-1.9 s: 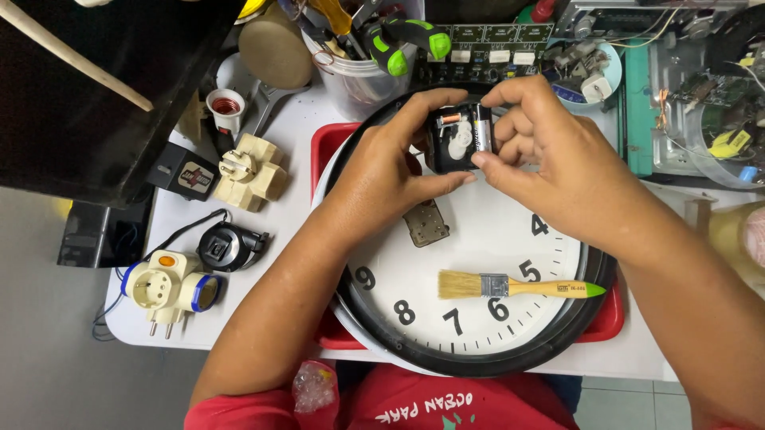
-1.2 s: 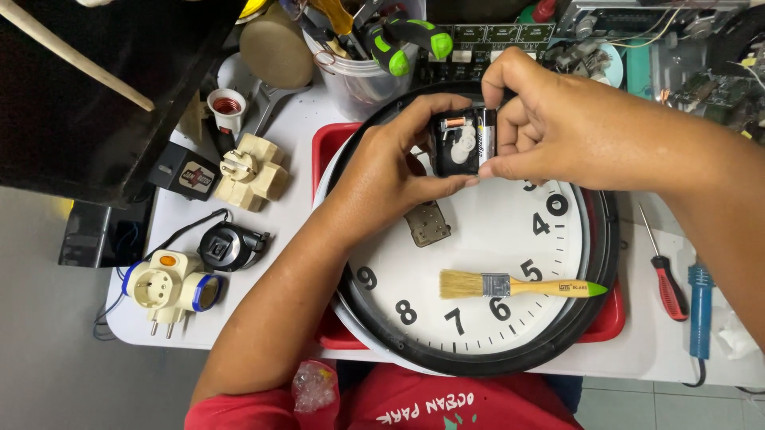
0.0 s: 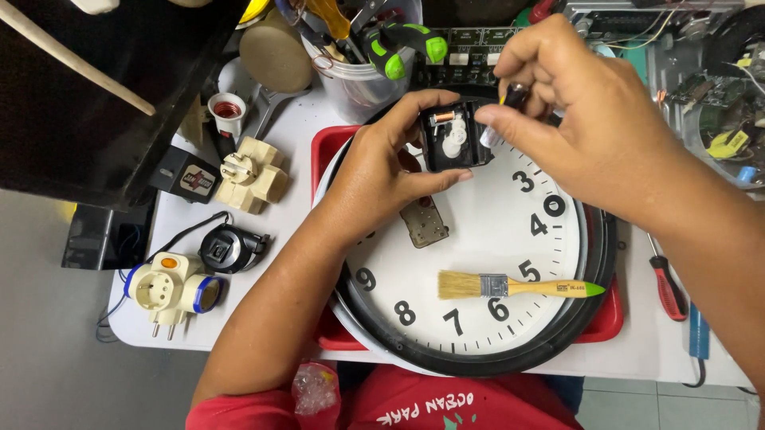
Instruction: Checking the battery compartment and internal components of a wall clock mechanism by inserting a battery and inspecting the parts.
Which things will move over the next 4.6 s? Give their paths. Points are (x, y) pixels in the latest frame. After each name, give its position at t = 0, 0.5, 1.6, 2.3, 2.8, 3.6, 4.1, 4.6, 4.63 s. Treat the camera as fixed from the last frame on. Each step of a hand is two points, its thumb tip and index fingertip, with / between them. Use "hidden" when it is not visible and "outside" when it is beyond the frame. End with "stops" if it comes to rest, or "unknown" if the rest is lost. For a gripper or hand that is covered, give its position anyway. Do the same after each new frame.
black clock movement with white gears: (455, 136) (457, 138) (458, 140) (458, 140) (466, 146) (464, 143) (496, 128) (516, 126) (519, 128)
AA battery: (500, 119) (651, 142) hidden hidden hidden hidden hidden hidden hidden
left hand: (470, 179)/(457, 102) (469, 180)/(459, 105) (469, 180)/(459, 107) (469, 179)/(459, 105) (477, 189)/(470, 111) (472, 191)/(462, 87) (456, 214)/(429, 77) (428, 265)/(403, 176) (427, 265)/(403, 178)
right hand: (487, 118)/(506, 76) (670, 117)/(681, 114) (618, 222)/(608, 208) (626, 220)/(616, 206) (543, 197)/(542, 142) (479, 187)/(472, 102) (504, 175)/(510, 90) (524, 171)/(534, 88) (525, 172)/(537, 90)

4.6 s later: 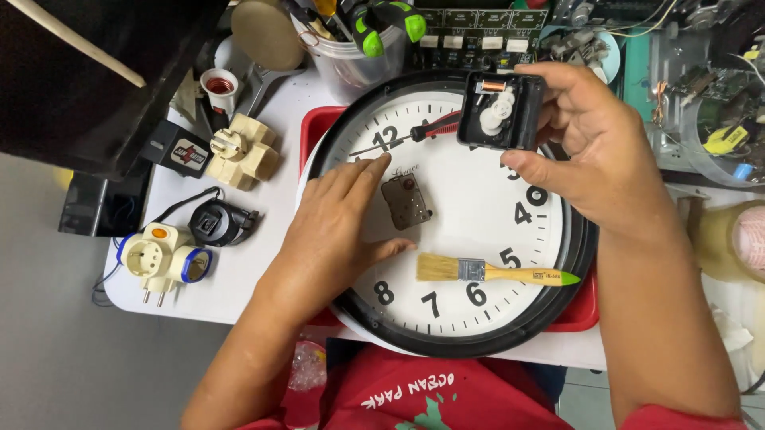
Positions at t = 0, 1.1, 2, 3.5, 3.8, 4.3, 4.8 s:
black clock movement with white gears: (501, 111) (511, 157) (524, 154) (522, 152) stops
translucent gray cover with red knob: (406, 202) (376, 194) (389, 199) (400, 207) (399, 205) (396, 204) (390, 203)
left hand: (408, 247)/(388, 158) (387, 226)/(369, 163) (405, 232)/(386, 162) (405, 237)/(395, 182) (406, 236)/(393, 176) (406, 240)/(390, 174) (380, 211)/(386, 159)
right hand: (505, 156)/(521, 72) (515, 197)/(527, 120) (532, 196)/(535, 121) (525, 197)/(538, 116) stops

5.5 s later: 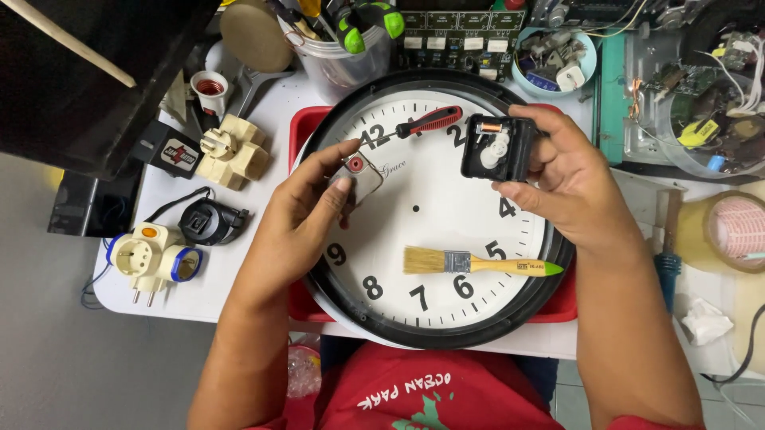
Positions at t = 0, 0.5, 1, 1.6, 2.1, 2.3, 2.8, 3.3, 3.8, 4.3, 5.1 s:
translucent gray cover with red knob: (357, 178) (357, 178) (365, 173) (380, 153) (401, 138) (399, 132) (406, 147) (424, 164) (411, 184) (412, 190) (423, 201)
left hand: (348, 183)/(356, 144) (353, 186)/(358, 147) (357, 179)/(354, 150) (379, 165)/(377, 132) (405, 175)/(402, 104) (404, 174)/(401, 97) (418, 186)/(393, 122) (436, 200)/(420, 132) (427, 218)/(400, 153) (433, 214)/(411, 142) (454, 217)/(388, 203)

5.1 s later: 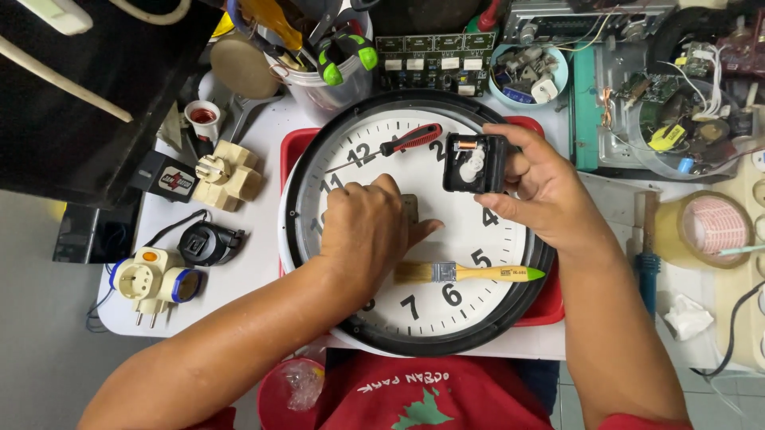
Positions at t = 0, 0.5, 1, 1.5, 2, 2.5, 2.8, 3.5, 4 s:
black clock movement with white gears: (475, 164) (477, 163) (474, 163) (475, 163) (471, 167) (436, 171) (417, 169) (382, 165) (390, 176)
translucent gray cover with red knob: (409, 210) (402, 213) (403, 221) (430, 213) (434, 220) (434, 220) (434, 220) (430, 211) (442, 167)
left hand: (439, 224)/(376, 214) (416, 248)/(364, 221) (385, 246)/(361, 230) (417, 241)/(394, 228) (451, 224)/(433, 124) (447, 210)/(438, 139) (427, 207)/(412, 137) (392, 201)/(373, 138) (398, 213)/(383, 148)
right hand: (482, 201)/(486, 130) (485, 201)/(490, 129) (481, 200)/(486, 128) (482, 201)/(488, 129) (479, 204)/(477, 134) (453, 208)/(446, 131) (469, 218)/(467, 138) (440, 245)/(442, 188) (463, 211)/(457, 133)

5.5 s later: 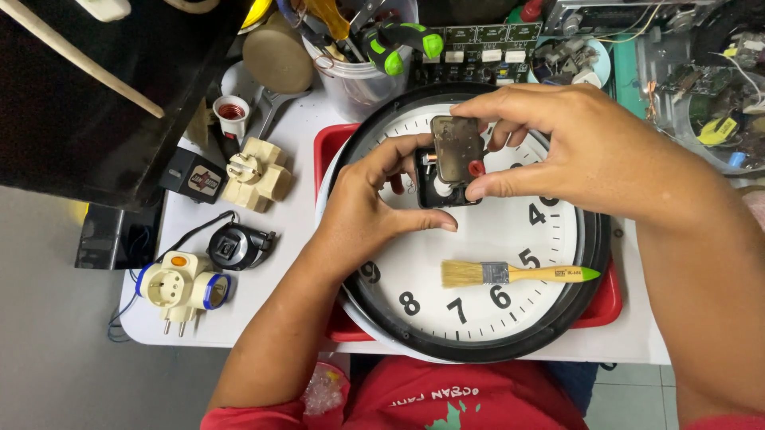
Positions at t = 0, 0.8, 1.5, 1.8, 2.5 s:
translucent gray cover with red knob: (458, 149) (503, 119) (489, 141) stops
right hand: (472, 197)/(453, 114) (509, 164)/(507, 74) (497, 185)/(505, 98) (499, 185)/(513, 97) (500, 186)/(516, 98)

